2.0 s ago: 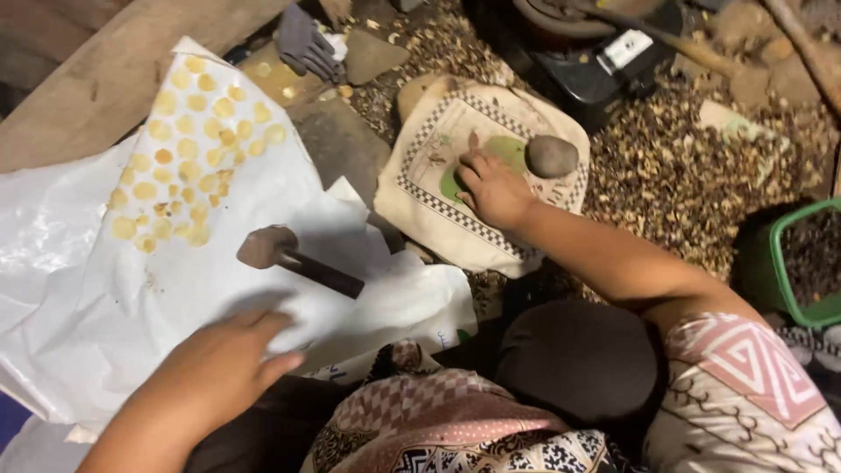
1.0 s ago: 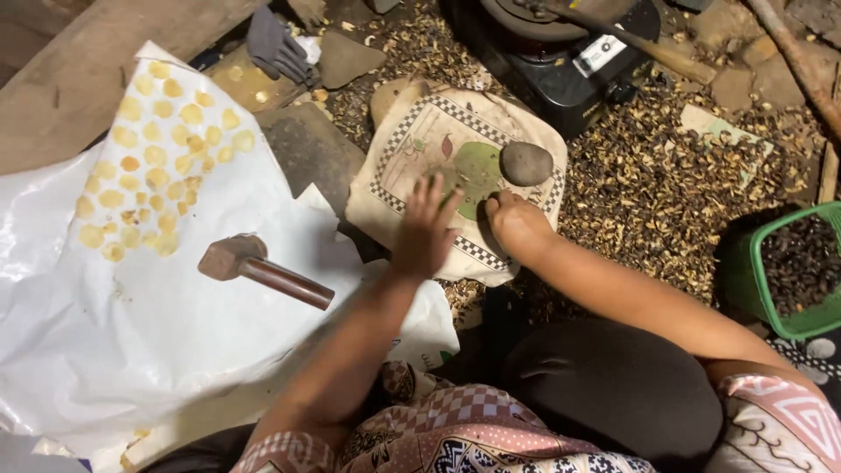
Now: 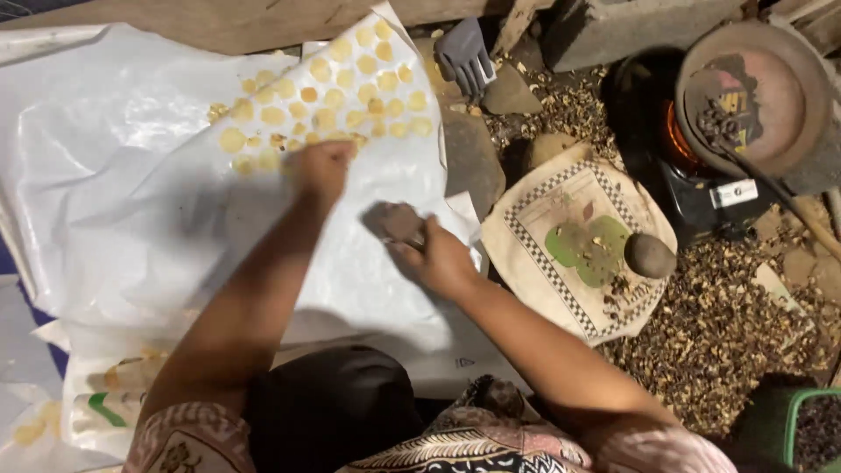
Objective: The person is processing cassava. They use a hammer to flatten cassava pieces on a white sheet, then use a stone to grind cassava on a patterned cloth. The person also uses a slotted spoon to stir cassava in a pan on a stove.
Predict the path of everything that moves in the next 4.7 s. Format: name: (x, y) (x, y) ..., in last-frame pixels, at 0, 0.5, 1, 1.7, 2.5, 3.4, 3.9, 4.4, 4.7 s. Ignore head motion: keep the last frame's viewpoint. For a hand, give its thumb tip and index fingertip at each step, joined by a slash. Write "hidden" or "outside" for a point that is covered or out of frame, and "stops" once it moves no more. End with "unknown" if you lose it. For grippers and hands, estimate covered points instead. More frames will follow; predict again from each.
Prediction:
metal hammer: (407, 231) (507, 124) (463, 143) (426, 220) stops
slotted spoon: (736, 138) (736, 138) (736, 138) (736, 138) (741, 143) (759, 152) outside (839, 166) (776, 156)
scoop of dark roasted seeds: (720, 124) (720, 124) (720, 124) (720, 124) (762, 118) (779, 133) outside outside (825, 130)
left hand: (349, 149)/(353, 141) (425, 145)/(429, 150) (361, 171)/(337, 132) (421, 235)/(433, 212) (663, 335)/(663, 320) (611, 279)/(614, 249) (596, 280)/(613, 246) stops
right hand: (398, 250)/(424, 230) (475, 144)/(493, 143) (444, 160)/(476, 155) (763, 242)/(758, 245) (832, 228)/(822, 217) outside outside outside outside

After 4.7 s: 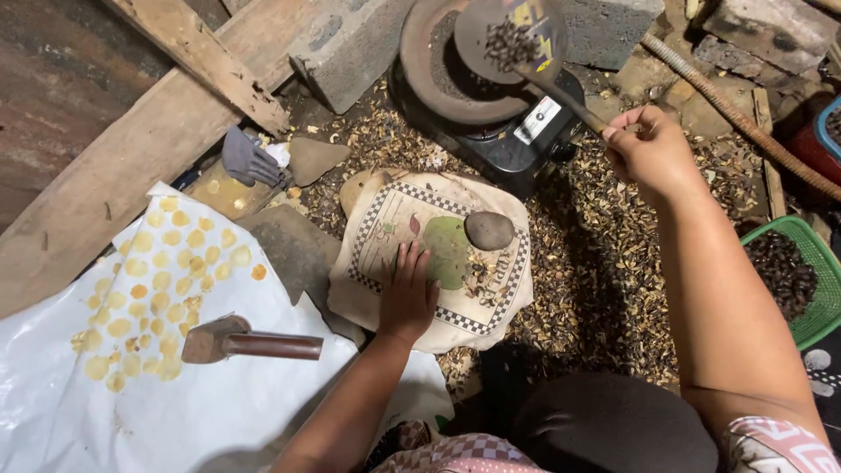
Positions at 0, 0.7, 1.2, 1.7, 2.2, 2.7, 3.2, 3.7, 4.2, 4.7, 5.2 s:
slotted spoon: (530, 68) (488, 205) (480, 191) outside (786, 318) (795, 327) (805, 324) (762, 222) (545, 62) (500, 76) (500, 55)
scoop of dark roasted seeds: (511, 43) (460, 201) (427, 253) stops
scoop of dark seeds: hidden hidden hidden hidden hidden (788, 282) (809, 280) (749, 174) (506, 47) (460, 62) (467, 78)
left hand: (437, 283)/(426, 252) (455, 272)/(399, 230) (456, 279)/(411, 231) (464, 317)/(425, 261) (454, 336)/(419, 279) (451, 333)/(412, 280) (449, 330)/(408, 282) (450, 332)/(413, 283) (457, 331)/(419, 279) (454, 322)/(420, 275) (454, 323)/(419, 275)
right hand: (610, 131)/(613, 131) (602, 259)/(602, 250) (593, 260)/(593, 236) (783, 435)/(829, 420) (753, 388)/(764, 376) (789, 418)/(791, 400) (794, 420)/(800, 412) (807, 350)/(815, 339) (601, 130)/(607, 120) (560, 124)/(563, 120) (558, 140)/(560, 127)

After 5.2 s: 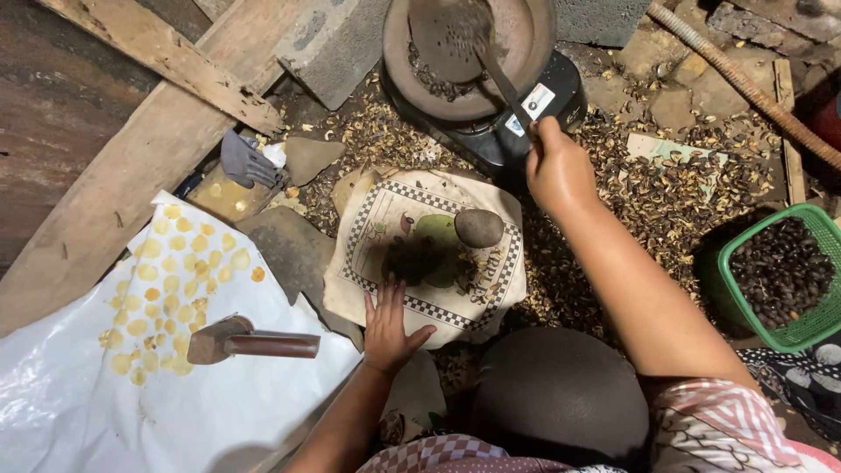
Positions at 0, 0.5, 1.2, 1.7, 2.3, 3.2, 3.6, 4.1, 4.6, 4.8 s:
slotted spoon: (478, 53) (504, 46) (504, 46) (504, 46) (504, 46) (473, 86) (484, 51) (471, 67) (447, 161) (447, 161)
blue plastic basket: outside outside outside outside (736, 118) stops
scoop of dark seeds: (440, 81) (440, 81) (440, 81) (440, 81) (440, 81) (433, 71) (435, 69) (438, 73) (431, 111) (431, 111)
left hand: (438, 329)/(403, 282) (435, 329)/(392, 282) (423, 315)/(364, 293) (427, 316)/(370, 294) (427, 312)/(369, 291) (426, 318)/(374, 285) (425, 320)/(375, 287) (422, 321)/(375, 288) (428, 306)/(400, 268) (441, 279)/(435, 249)
right hand: (536, 146)/(537, 132) (613, 119)/(618, 111) outside outside (674, 154)/(690, 145) (524, 123)/(528, 117) (573, 117)/(569, 80) (570, 126)/(566, 99) (461, 243)/(446, 207) (463, 253)/(452, 217)

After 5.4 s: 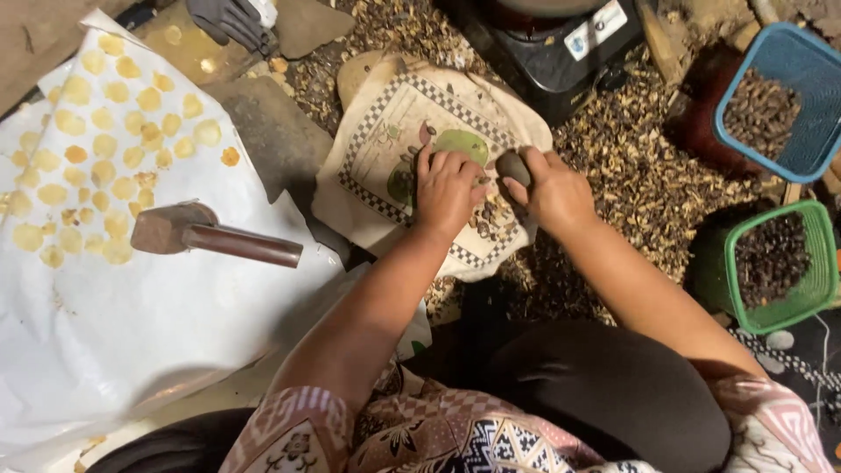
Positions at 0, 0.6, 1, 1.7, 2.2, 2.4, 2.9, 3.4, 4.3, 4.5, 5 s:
round grinding stone: (514, 169) (500, 171) (480, 171) (475, 174) (476, 163) (486, 157) (470, 165) (466, 163) (476, 151) (475, 162) (462, 157)
left hand: (481, 188)/(474, 171) (453, 180)/(450, 168) (457, 181)/(454, 163) (454, 178)/(452, 166) (441, 175)/(440, 154) (443, 175)/(443, 159) (445, 175)/(447, 152) (441, 170)/(442, 152) (443, 171)/(444, 156) (452, 166)/(450, 155) (450, 183)/(436, 148)
right hand: (510, 181)/(521, 150) (491, 179)/(505, 153) (479, 183)/(486, 150) (474, 189)/(480, 158) (469, 177)/(474, 145) (479, 169)/(490, 142) (467, 180)/(473, 143) (466, 179)/(473, 153) (470, 164)/(479, 139) (475, 178)/(484, 152) (466, 173)/(470, 142)

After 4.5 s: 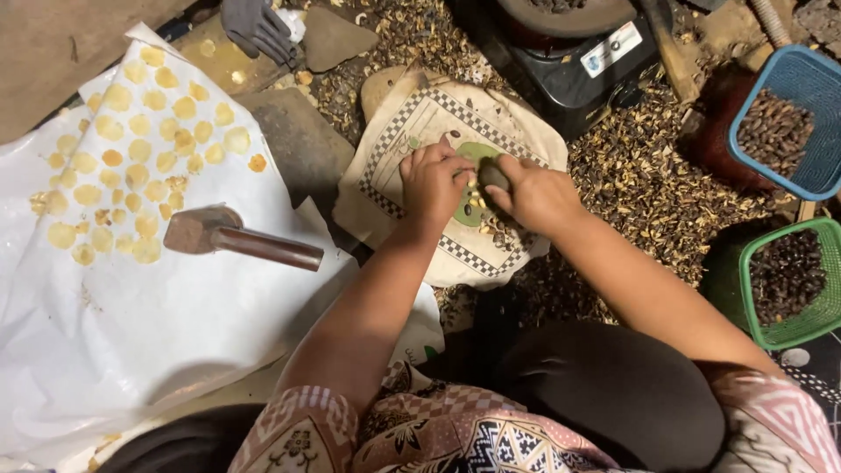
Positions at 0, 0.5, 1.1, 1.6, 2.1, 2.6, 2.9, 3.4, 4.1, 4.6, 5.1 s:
round grinding stone: (493, 175) (481, 170) (480, 137) (467, 127) (514, 138) (517, 146) stops
handful of yellow peeled kernels: (474, 198) (474, 198) (474, 198) (474, 198) (474, 198) (435, 146) (421, 167) (469, 206) hidden hidden (420, 239)
left hand: (470, 178)/(468, 168) (468, 194)/(456, 161) (459, 200)/(438, 164) (455, 200)/(435, 159) (427, 164)/(432, 148) (436, 150)/(437, 144) (418, 153)/(428, 157) (471, 217)/(473, 213) (472, 242)/(478, 237) (432, 223)/(440, 200) (419, 208)/(434, 206)
right hand: (492, 190)/(501, 165) (485, 185)/(489, 156) (477, 152)/(490, 130) (460, 134)/(478, 117) (503, 164)/(503, 125) (482, 206)/(490, 194) (475, 198)/(478, 194) (503, 175)/(492, 175) (476, 189)/(476, 182) (465, 160)/(462, 156) (475, 208)/(473, 194)

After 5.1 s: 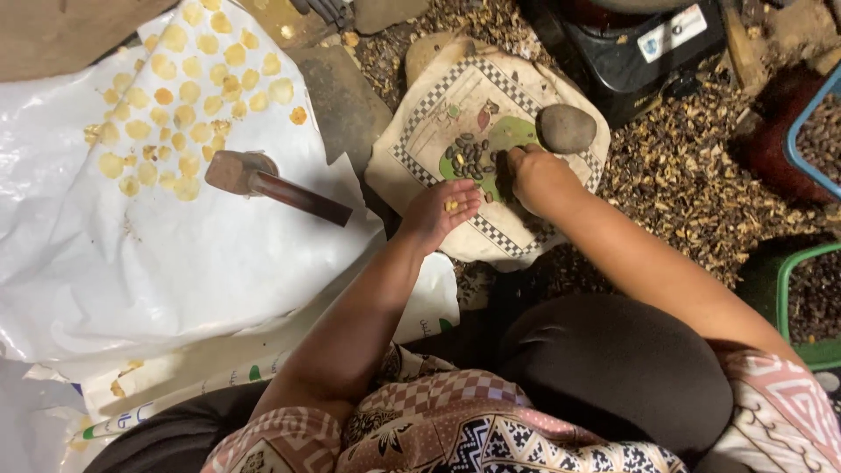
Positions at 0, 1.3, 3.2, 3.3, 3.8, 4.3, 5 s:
metal hammer: (269, 185) (269, 185) (269, 185) (269, 185) (251, 177) (171, 163) (152, 144)
handful of yellow peeled kernels: (452, 205) (380, 194) hidden (137, 344) hidden hidden hidden
left hand: (454, 175)/(470, 175) (385, 151)/(401, 163) (131, 363)/(130, 378) (147, 311)/(151, 323) (191, 204)/(185, 198) (179, 192)/(142, 172) (159, 222)/(146, 215)
right hand: (512, 181)/(511, 167) (523, 286)/(518, 275) (428, 348)/(436, 354) (437, 344)/(445, 340) (249, 192)/(273, 170) (178, 183)/(202, 157) (170, 174)/(194, 152)

